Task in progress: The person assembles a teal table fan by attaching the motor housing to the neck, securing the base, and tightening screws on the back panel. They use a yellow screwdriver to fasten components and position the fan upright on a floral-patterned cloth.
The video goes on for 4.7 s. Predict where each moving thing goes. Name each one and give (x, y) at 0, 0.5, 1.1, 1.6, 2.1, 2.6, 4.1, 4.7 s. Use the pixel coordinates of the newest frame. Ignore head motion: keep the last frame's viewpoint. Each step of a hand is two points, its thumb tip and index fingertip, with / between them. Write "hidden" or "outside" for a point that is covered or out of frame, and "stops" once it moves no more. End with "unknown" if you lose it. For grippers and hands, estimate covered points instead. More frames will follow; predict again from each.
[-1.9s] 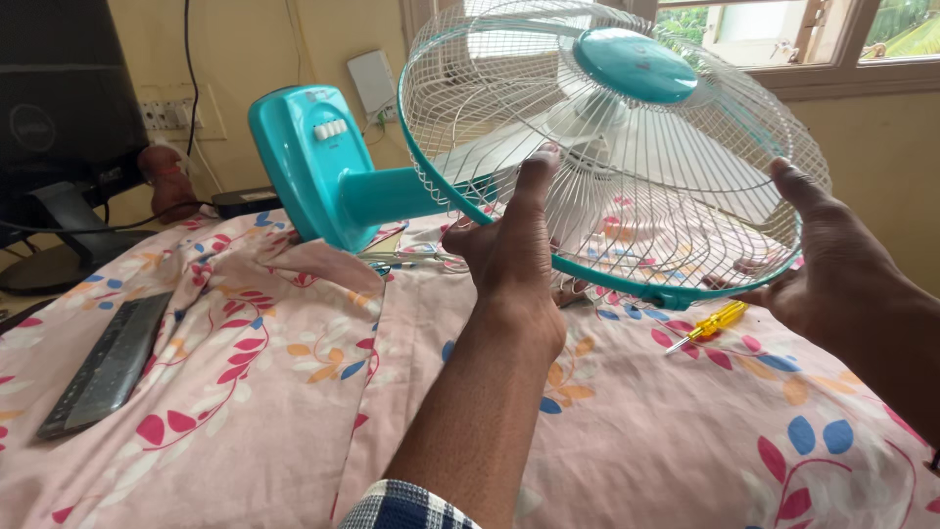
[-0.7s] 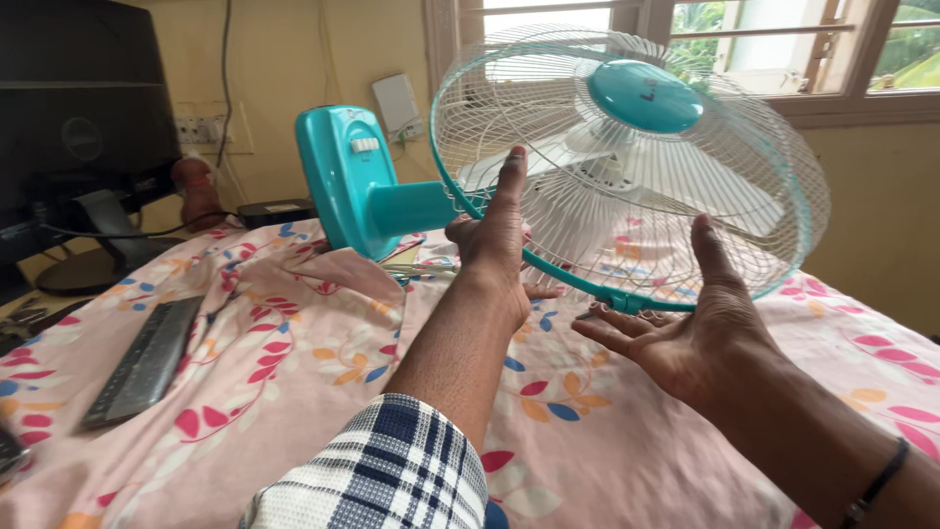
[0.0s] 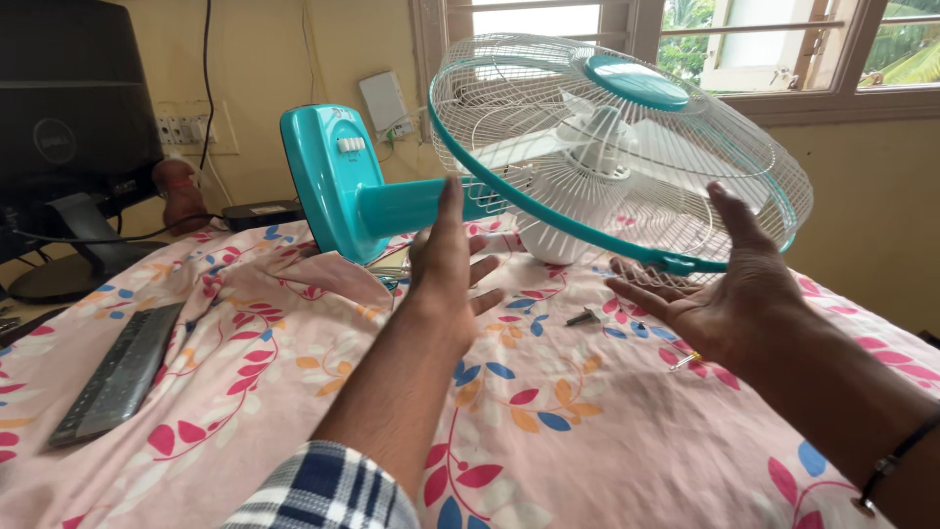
left hand: (453, 183)/(457, 220) (396, 249)/(395, 256) (351, 228)/(297, 226) (362, 215)/(295, 224) (368, 240)/(316, 235) (384, 200)/(331, 169) (476, 275)/(459, 234) (499, 258)/(459, 198)
right hand: (710, 188)/(708, 246) (769, 189)/(711, 282) (766, 203)/(704, 275) (749, 195)/(712, 291) (744, 187)/(714, 275) (763, 183)/(736, 234) (783, 101)/(794, 165) (748, 64)/(774, 102)

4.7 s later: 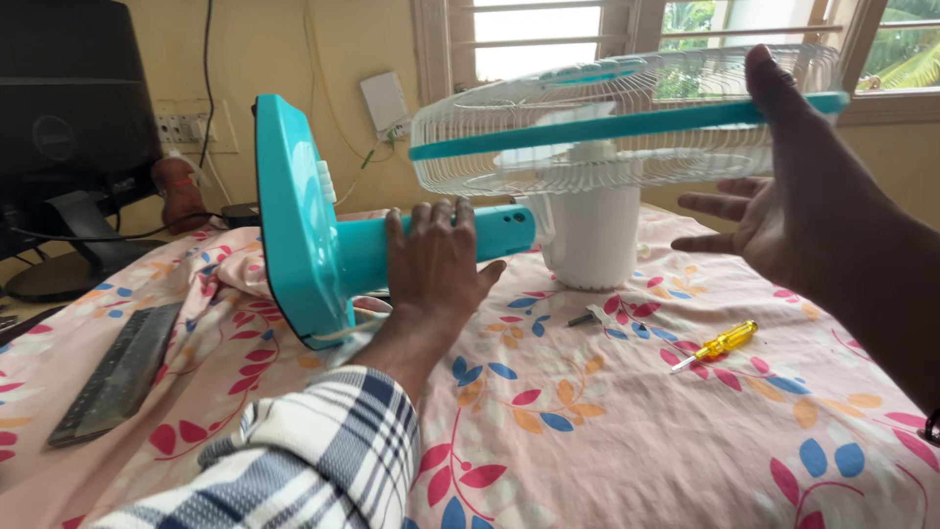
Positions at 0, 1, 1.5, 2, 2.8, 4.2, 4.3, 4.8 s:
teal and white table fan: (585, 184) (561, 175) (570, 178) (594, 179) (611, 187) stops
left hand: (501, 265)/(463, 204) (515, 276)/(472, 223) (498, 278)/(470, 224) (511, 289)/(489, 249) (519, 296)/(502, 250) (529, 290)/(506, 244) stops
right hand: (755, 78)/(779, 117) (591, 247)/(597, 212) (591, 255)/(615, 229) (616, 264)/(643, 238) (625, 266)/(656, 254) (592, 330)/(597, 312) (596, 332)/(608, 330) (594, 337)/(599, 309)

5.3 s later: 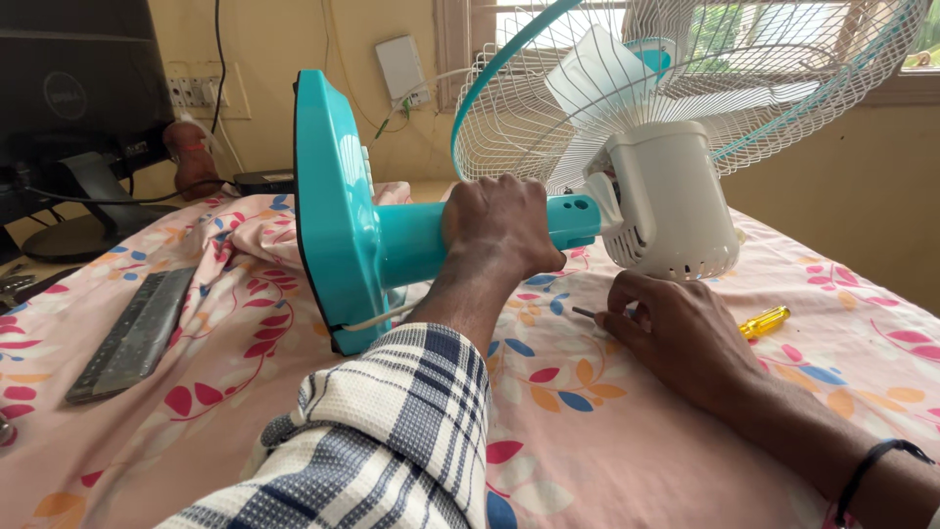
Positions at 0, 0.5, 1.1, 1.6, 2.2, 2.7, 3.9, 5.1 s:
metal screw with white wing knob: (592, 314) (605, 309) (627, 294) (648, 248) (589, 186) (580, 195) (589, 195) (588, 190)
left hand: (550, 265)/(521, 223) (551, 271)/(522, 219) (539, 280)/(520, 221) stops
right hand: (601, 321)/(621, 315) (609, 326)/(612, 310) (625, 303)/(635, 280) (654, 262)/(650, 239) (600, 202)/(602, 177) (586, 199)/(591, 186) (572, 218)/(618, 254) (586, 196)/(617, 236)

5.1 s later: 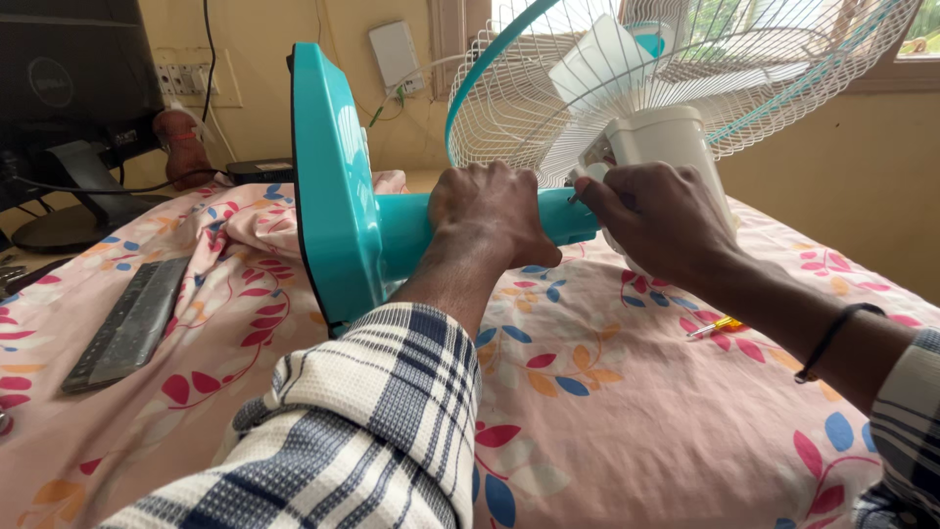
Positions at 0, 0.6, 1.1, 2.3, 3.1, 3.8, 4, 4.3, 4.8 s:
right hand: (583, 186)/(613, 226) (635, 181)/(612, 139) (569, 180)/(587, 175) (585, 190)/(599, 209) (593, 202)/(564, 178) (571, 177)/(568, 181) (589, 183)/(576, 183) (595, 175)/(580, 163) (584, 172)/(603, 215)

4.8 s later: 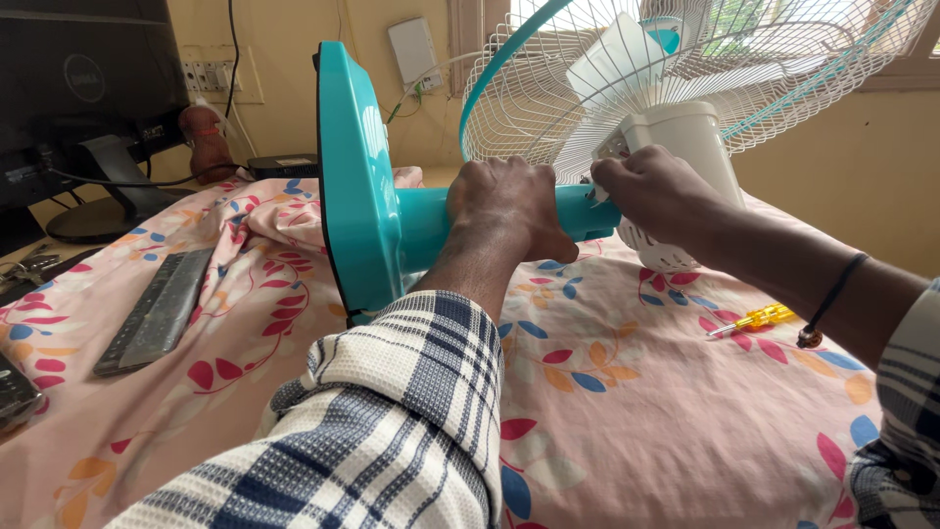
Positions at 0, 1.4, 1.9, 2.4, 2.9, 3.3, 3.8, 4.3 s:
right hand: (599, 167)/(618, 210) (610, 195)/(578, 169) (591, 171)/(612, 201) (607, 161)/(607, 145) (569, 180)/(612, 192) (590, 158)/(603, 196) (603, 199)/(571, 167) (586, 177)/(621, 206)

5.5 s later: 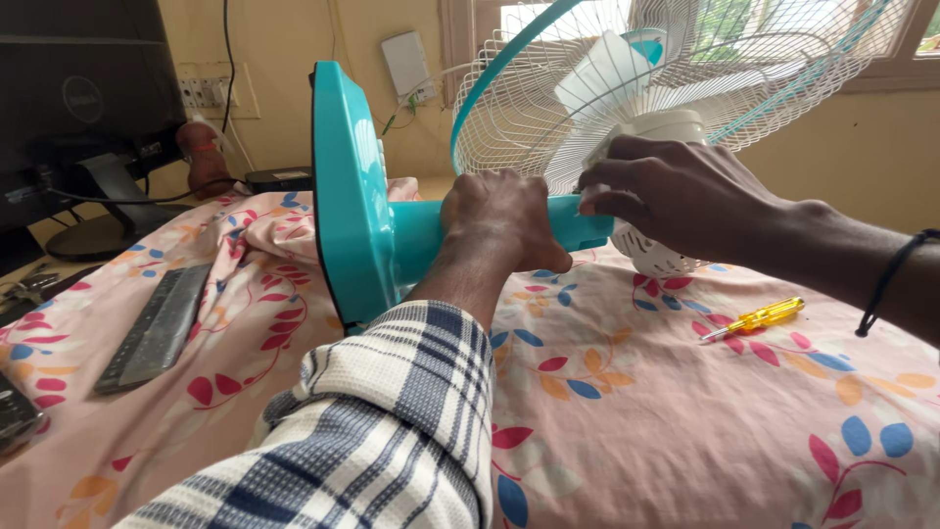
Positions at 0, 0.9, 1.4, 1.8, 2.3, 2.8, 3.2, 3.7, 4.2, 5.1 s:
right hand: (593, 213)/(587, 193) (591, 193)/(600, 147) (584, 206)/(576, 198) (576, 183)/(596, 203) (583, 191)/(611, 188) (603, 213)/(568, 187) (578, 184)/(609, 202) (577, 171)/(619, 222) (609, 226)/(567, 186) (580, 189)/(595, 203)

